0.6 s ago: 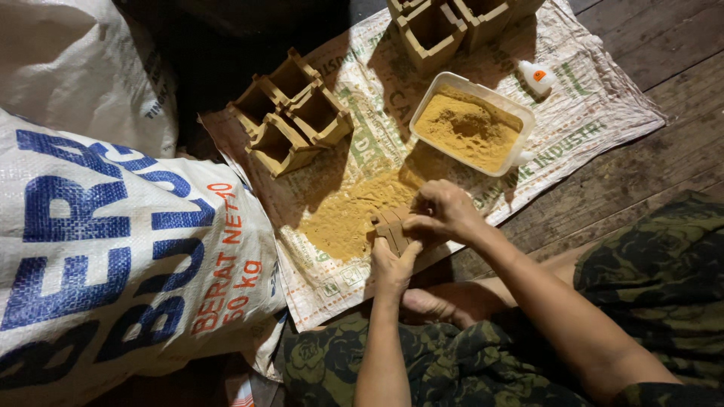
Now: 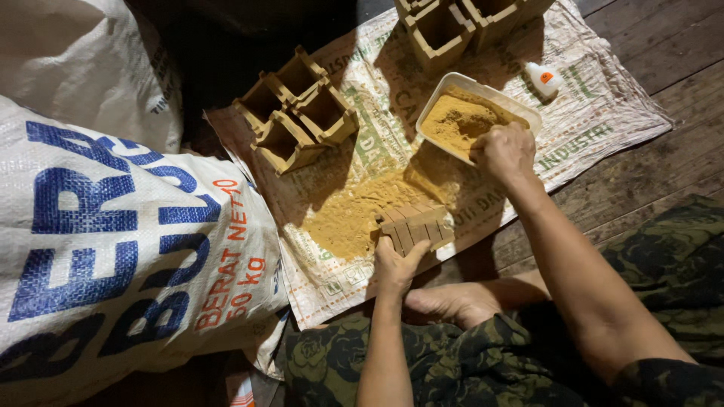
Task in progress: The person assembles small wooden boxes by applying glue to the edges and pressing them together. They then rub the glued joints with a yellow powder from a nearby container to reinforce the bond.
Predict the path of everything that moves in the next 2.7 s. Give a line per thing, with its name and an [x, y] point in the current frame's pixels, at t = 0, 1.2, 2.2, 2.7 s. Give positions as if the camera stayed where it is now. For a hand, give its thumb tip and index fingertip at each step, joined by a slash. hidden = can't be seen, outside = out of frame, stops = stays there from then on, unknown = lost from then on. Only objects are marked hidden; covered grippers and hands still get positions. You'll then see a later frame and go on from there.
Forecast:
left hand: [428, 247]/[399, 252] [413, 251]/[402, 242] [425, 246]/[402, 246] [417, 247]/[403, 243]
right hand: [480, 149]/[481, 151] [398, 222]/[408, 211] [418, 218]/[416, 210] [390, 227]/[399, 216]

